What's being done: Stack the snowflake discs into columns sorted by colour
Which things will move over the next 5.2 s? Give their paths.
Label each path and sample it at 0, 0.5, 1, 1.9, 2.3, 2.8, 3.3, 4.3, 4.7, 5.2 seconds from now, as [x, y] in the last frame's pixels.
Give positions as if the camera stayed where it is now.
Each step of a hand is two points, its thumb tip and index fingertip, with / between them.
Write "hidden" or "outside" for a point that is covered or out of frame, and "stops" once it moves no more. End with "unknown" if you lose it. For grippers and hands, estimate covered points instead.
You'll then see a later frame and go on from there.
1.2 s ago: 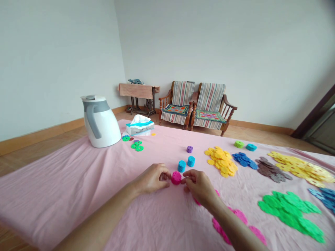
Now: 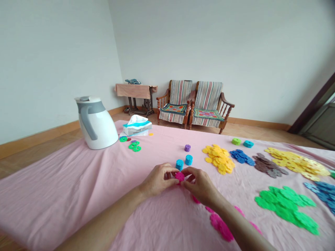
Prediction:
magenta snowflake disc: [196, 199] [196, 199] [197, 195] [195, 194] [195, 182] [180, 173] [179, 174] [179, 174] hidden hidden
left hand: [182, 181]/[183, 175] [181, 183]/[182, 172] [182, 186]/[185, 171] [182, 183]/[182, 175] [182, 183]/[182, 175] [180, 181]/[181, 177] [181, 184]/[181, 176] [175, 179]/[176, 181] [179, 180]/[180, 184] [217, 201]/[214, 195]
right hand: [184, 182]/[179, 177] [190, 183]/[186, 178] [203, 200]/[196, 191] [201, 199]/[193, 192] [201, 188]/[196, 183] [183, 174]/[180, 169] [188, 173]/[182, 169] [194, 180]/[188, 181] [217, 171]/[211, 172] [222, 172]/[215, 170]

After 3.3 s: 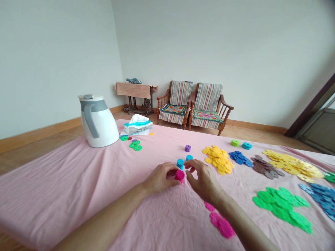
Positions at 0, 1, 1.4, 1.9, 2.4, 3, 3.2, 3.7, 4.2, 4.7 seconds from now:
magenta snowflake disc: hidden hidden [211, 190] [213, 191] [215, 189] [203, 179] [202, 180] [194, 174] [192, 180] [192, 180]
magenta snowflake disc: hidden hidden [203, 192] [203, 192] [203, 192] [203, 192] [203, 192] [203, 192] [203, 192] [201, 183]
left hand: [182, 183]/[182, 175] [176, 178]/[176, 180] [180, 179]/[182, 182] [217, 200]/[213, 194] [214, 190]/[214, 195] [209, 177]/[203, 185] [207, 178]/[201, 188] [199, 219]/[197, 222] [189, 206]/[186, 214] [191, 200]/[193, 186]
right hand: [189, 172]/[183, 168] [194, 180]/[188, 180] [216, 171]/[211, 172] [221, 172]/[214, 171] [220, 171]/[214, 170] [207, 190]/[200, 173] [203, 188]/[197, 175] [194, 177]/[193, 174] [205, 186]/[204, 182] [206, 182]/[205, 184]

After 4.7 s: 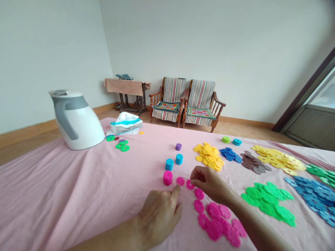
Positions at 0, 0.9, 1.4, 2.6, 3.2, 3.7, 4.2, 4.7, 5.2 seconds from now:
magenta snowflake disc: [191, 184] [180, 181] [180, 181] hidden hidden hidden hidden hidden hidden
magenta snowflake disc: [199, 194] [199, 194] [189, 176] [181, 180] hidden hidden hidden hidden hidden
magenta snowflake disc: [199, 206] [199, 206] [199, 206] [199, 206] [182, 178] [181, 180] [181, 180] [181, 180] hidden
magenta snowflake disc: [203, 220] [203, 220] [203, 220] [203, 220] [203, 220] [203, 220] [203, 221] [192, 194] [181, 179]
left hand: [178, 204]/[181, 188] [179, 203]/[181, 192] [179, 202]/[181, 192] [178, 203]/[181, 191] [178, 202]/[180, 196] [178, 203]/[180, 195] [179, 203]/[181, 190] [178, 202]/[181, 191] [177, 203]/[179, 196]
right hand: [195, 183]/[194, 185] [204, 194]/[200, 189] [193, 176]/[194, 176] [205, 216]/[199, 201] [185, 176]/[185, 176] [189, 175]/[189, 177] [209, 232]/[200, 215] [196, 191]/[197, 192] [185, 176]/[186, 179]

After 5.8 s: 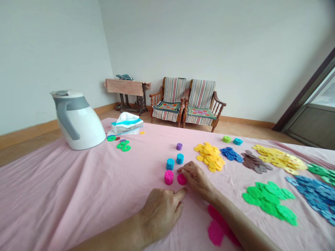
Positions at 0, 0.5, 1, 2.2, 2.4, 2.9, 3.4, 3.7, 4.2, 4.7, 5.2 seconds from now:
pile of magenta discs: [219, 227] [219, 227] [219, 227] [219, 227] [219, 227] [219, 227] [223, 230] [219, 233] [203, 188] stops
left hand: [181, 203]/[184, 200] [180, 202]/[182, 199] [177, 199]/[179, 185] [178, 200]/[180, 192] [177, 199]/[180, 194] [178, 199]/[182, 191] [177, 200]/[181, 192] [177, 199]/[181, 194] [178, 200]/[180, 195] [178, 200]/[181, 192] [178, 200]/[180, 194]
right hand: [184, 170]/[178, 174] [183, 172]/[179, 177] [196, 178]/[190, 181] [193, 182]/[189, 188] [192, 182]/[187, 187] [214, 203]/[208, 195] outside/[216, 203] [208, 233]/[202, 197] [195, 186]/[192, 170] [198, 169]/[197, 170] [197, 181]/[195, 177]

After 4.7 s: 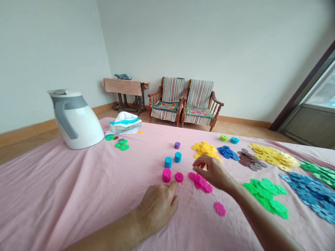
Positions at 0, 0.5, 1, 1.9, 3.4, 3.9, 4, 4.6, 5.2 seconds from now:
magenta snowflake disc: [193, 176] [193, 175] [179, 176] [179, 176] hidden hidden hidden hidden hidden
magenta snowflake disc: [220, 208] [220, 208] [220, 208] [220, 208] [179, 175] stops
left hand: [175, 196]/[178, 189] [175, 197]/[177, 191] [174, 196]/[176, 192] [174, 196]/[178, 188] [174, 197]/[177, 189] [174, 196]/[177, 184] [174, 196]/[177, 183] [174, 197]/[177, 185] [176, 196]/[178, 196]
right hand: [195, 166]/[194, 168] [194, 178]/[192, 175] [180, 179]/[179, 175] [227, 213]/[219, 207] [185, 170]/[183, 172] [197, 186]/[186, 188] [196, 185]/[184, 186] [194, 184]/[182, 183] [184, 173]/[174, 164]

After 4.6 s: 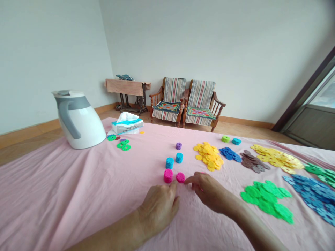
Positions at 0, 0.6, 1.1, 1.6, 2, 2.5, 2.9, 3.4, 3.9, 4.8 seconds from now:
magenta snowflake disc: hidden hidden hidden hidden hidden hidden [198, 179] [198, 179] [199, 177] [181, 175]
left hand: [176, 198]/[179, 186] [178, 198]/[179, 197] [178, 198]/[179, 198] [177, 197]/[181, 189] [175, 195]/[178, 187] [175, 195]/[179, 187] [175, 195]/[178, 178] [176, 195]/[178, 178] [176, 195]/[178, 180] [175, 195]/[176, 187]
right hand: [196, 186]/[183, 184] [186, 175]/[176, 165] [183, 174]/[173, 166] [190, 174]/[181, 169] [193, 177]/[188, 181] [193, 176]/[189, 182] [205, 169]/[199, 172] [203, 172]/[198, 173] [200, 180]/[197, 178] [184, 179]/[180, 172]

